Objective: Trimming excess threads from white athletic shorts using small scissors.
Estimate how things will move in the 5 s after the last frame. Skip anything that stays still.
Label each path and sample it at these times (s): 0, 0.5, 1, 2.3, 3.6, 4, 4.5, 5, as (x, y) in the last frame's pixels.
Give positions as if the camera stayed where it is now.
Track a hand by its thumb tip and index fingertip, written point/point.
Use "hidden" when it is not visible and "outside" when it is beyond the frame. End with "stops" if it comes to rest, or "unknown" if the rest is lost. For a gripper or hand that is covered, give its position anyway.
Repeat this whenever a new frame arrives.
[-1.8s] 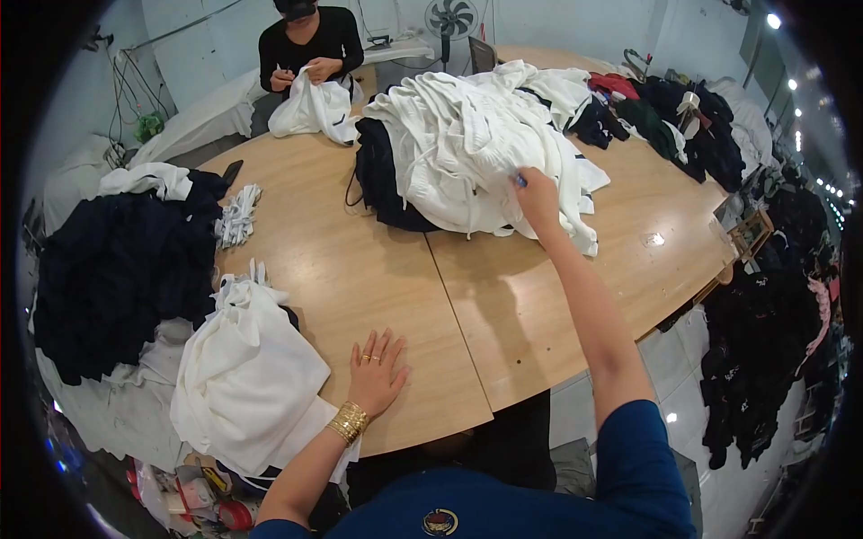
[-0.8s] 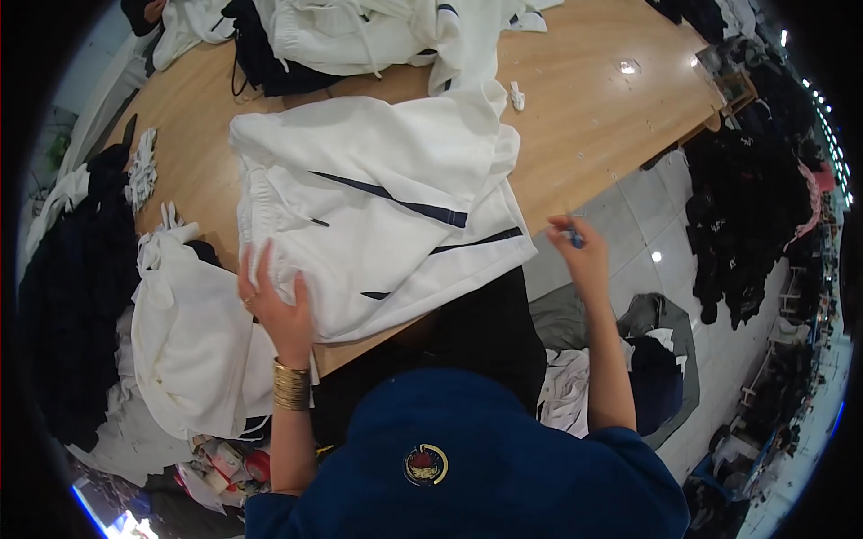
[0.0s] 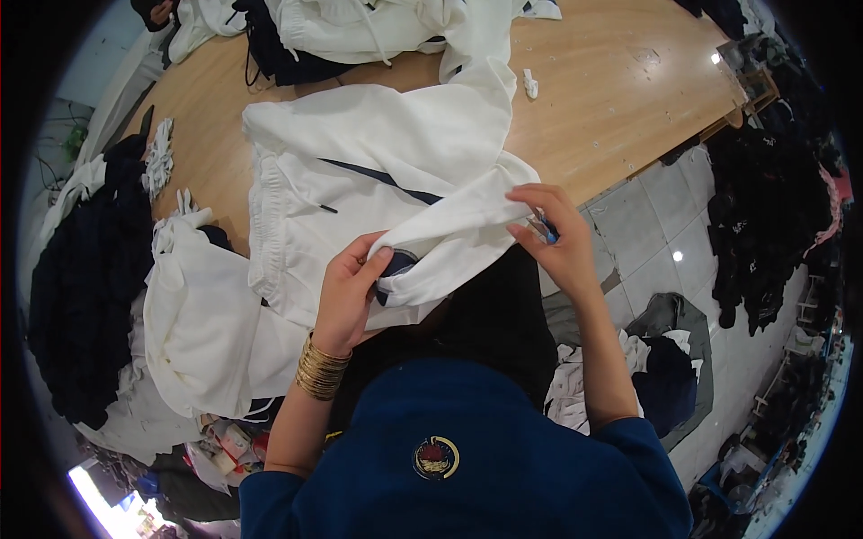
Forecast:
white athletic shorts with navy stripes: (384, 205) (378, 218) (374, 222) (365, 214) (368, 208) stops
small blue-handled thread scissors: (542, 225) (534, 189) (539, 200) (516, 247) (507, 251) (504, 252) hidden hidden
left hand: (387, 249)/(397, 234) (287, 254)/(310, 243) (308, 276)/(329, 259) (464, 221)/(464, 214) (482, 230)/(476, 227) (481, 229)/(479, 228) (476, 226)/(475, 222) (476, 221)/(476, 221)
right hand: (515, 224)/(513, 196) (510, 199)/(516, 212) (510, 202)/(506, 211) (499, 265)/(520, 233) (496, 270)/(516, 233) (495, 267)/(514, 236) unknown

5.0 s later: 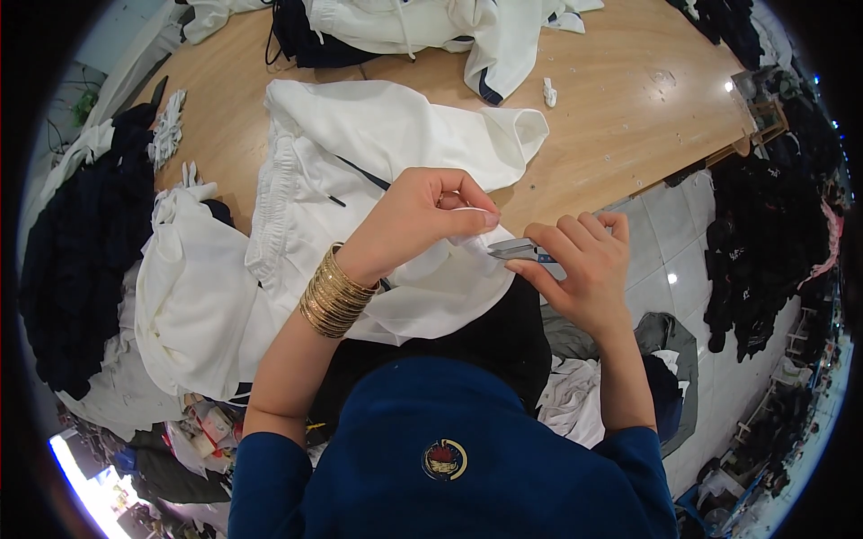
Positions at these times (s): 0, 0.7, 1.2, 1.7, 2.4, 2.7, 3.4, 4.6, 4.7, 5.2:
white athletic shorts with navy stripes: (384, 191) (382, 190) (381, 192) (384, 201) (383, 203) (383, 204) (383, 205) (358, 210) stops
small blue-handled thread scissors: hidden (538, 244) (626, 237) (497, 309) (545, 280) (520, 280) (515, 281) (459, 208) (455, 205) (434, 198)
left hand: (491, 218)/(490, 218) (491, 218)/(489, 215) (490, 214)/(495, 197) (478, 268)/(482, 268) (451, 258)/(454, 232) (459, 269)/(449, 231) (459, 272)/(450, 236) (315, 394)/(318, 387) (316, 396)/(315, 391) (316, 381)/(296, 391)

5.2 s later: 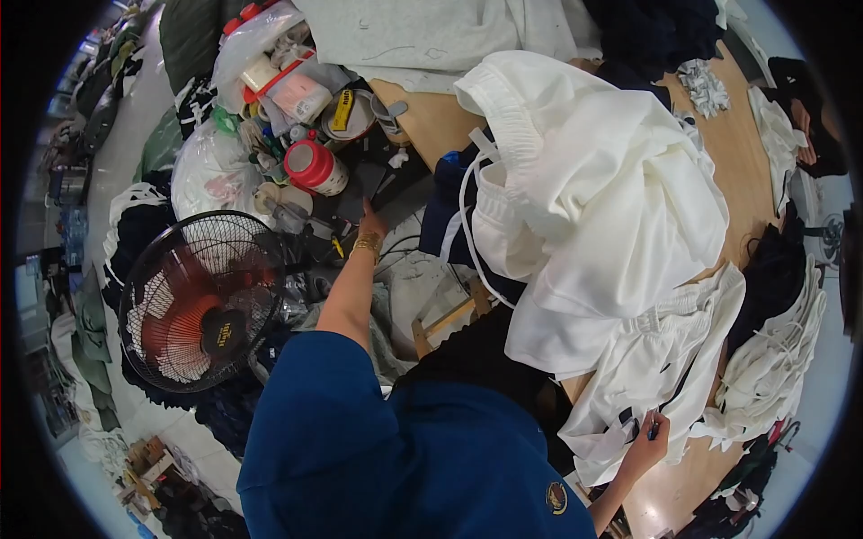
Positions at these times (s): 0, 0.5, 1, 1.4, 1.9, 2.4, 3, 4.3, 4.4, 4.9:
white athletic shorts with navy stripes: (653, 375) (653, 375) (653, 375) (653, 375) (653, 375) (653, 375) (659, 377) (649, 382) (648, 384) (652, 399)
small blue-handled thread scissors: (654, 429) (651, 430) (650, 439) (651, 436) (650, 433) (665, 474) (648, 454) (652, 462) (656, 454) (663, 472)
left hand: (381, 222)/(360, 194) (381, 224)/(361, 194) (375, 214)/(364, 180) (382, 198)/(372, 166) (365, 240)/(358, 241) (473, 367)/(458, 361) (640, 460)/(653, 456) (682, 367)/(671, 385) (682, 368)/(672, 384) (694, 308)/(690, 322)
right hand: (649, 418)/(653, 417) (648, 416)/(649, 421) (644, 431)/(649, 427) (646, 431)/(652, 428) (648, 423)/(651, 424) (665, 464)/(665, 466) (650, 445)/(646, 446) (654, 457)/(667, 455) (659, 453)/(668, 454) (667, 460)/(662, 456)

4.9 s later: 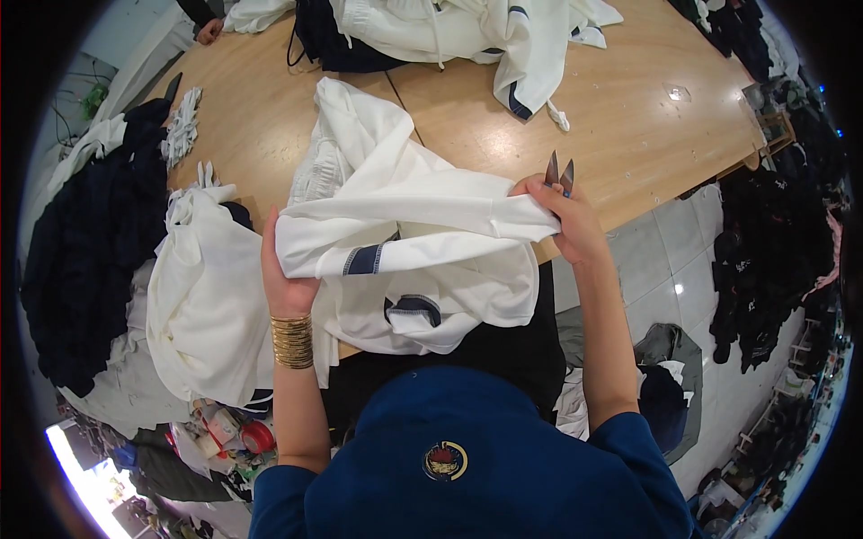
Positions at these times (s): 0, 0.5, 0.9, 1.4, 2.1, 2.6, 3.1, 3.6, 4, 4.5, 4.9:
white athletic shorts with navy stripes: (407, 226) (404, 228) (406, 220) (408, 219) (424, 217) (426, 222) (427, 220) stops
small blue-handled thread scissors: (558, 181) (580, 168) (594, 215) (576, 242) (448, 271) (452, 316) (476, 259) (439, 303) (440, 272) (435, 294) (432, 269)
left hand: (272, 214)/(297, 202) (288, 245)/(318, 226) (280, 268)/(278, 252) (310, 267)/(306, 254) (375, 282)/(359, 253) (385, 289)/(363, 227) (388, 299)/(391, 262) (395, 302)/(395, 282) (386, 288)/(386, 283) (399, 299)/(400, 288) (395, 287)/(392, 281)
right hand: (530, 179)/(524, 186) (565, 163)/(553, 169) (572, 214)/(570, 199) (563, 238)/(562, 225) (426, 275)/(413, 261) (435, 289)/(408, 280) (439, 264)/(439, 254) (425, 292)/(412, 281) (424, 297)/(439, 254) (434, 291)/(424, 278) (422, 294)/(437, 267)

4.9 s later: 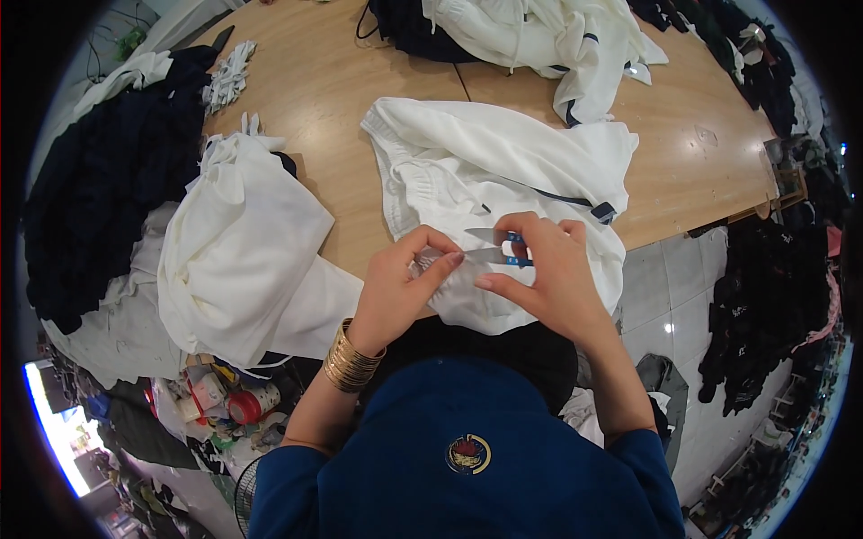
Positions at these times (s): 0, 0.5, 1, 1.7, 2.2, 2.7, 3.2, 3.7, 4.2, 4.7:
white athletic shorts with navy stripes: (499, 208) (501, 208) (500, 207) (500, 225) (498, 225) (496, 229) (496, 219) (491, 205) (488, 195) (482, 198)
small blue-handled thread scissors: (502, 247) (496, 260) (492, 260) (588, 230) (543, 285) (589, 268) (532, 341) (506, 248) (464, 240) (457, 251)
left hand: (457, 260)/(452, 255) (450, 258)/(448, 261) (452, 257)/(450, 260) (306, 245)/(309, 252) (461, 335)/(458, 334) (425, 272)/(443, 258) (446, 282)/(451, 262) (441, 241)/(404, 206) (433, 243)/(433, 225) (414, 248)/(412, 248)
right hand: (488, 269)/(505, 246) (488, 274)/(510, 256) (490, 273)/(511, 252) (567, 250)/(587, 228) (523, 291)/(524, 275) (552, 270)/(554, 284) (509, 318)/(505, 298) (471, 243)/(475, 236) (451, 241)/(449, 221) (455, 263)/(466, 241)

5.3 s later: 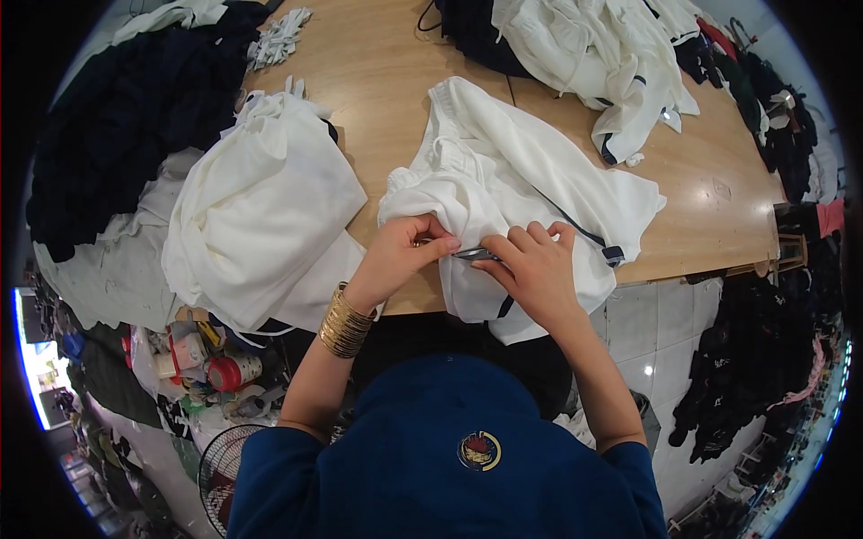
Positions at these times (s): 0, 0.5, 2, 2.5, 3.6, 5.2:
white athletic shorts with navy stripes: (515, 206) (495, 222) (503, 216) (511, 210) (518, 214) (498, 268)
small blue-handled thread scissors: (479, 253) (606, 234) (628, 279) (655, 233) (629, 217) (551, 243)
left hand: (453, 242)/(450, 246) (408, 173)/(406, 169) (418, 238)/(415, 226) (409, 197)/(396, 211) (491, 174)/(497, 142) (496, 223)/(494, 229)
right hand: (479, 265)/(494, 245) (604, 232)/(608, 220) (622, 277)/(635, 264) (651, 227)/(658, 221) (592, 220)/(583, 181) (541, 250)/(552, 223)

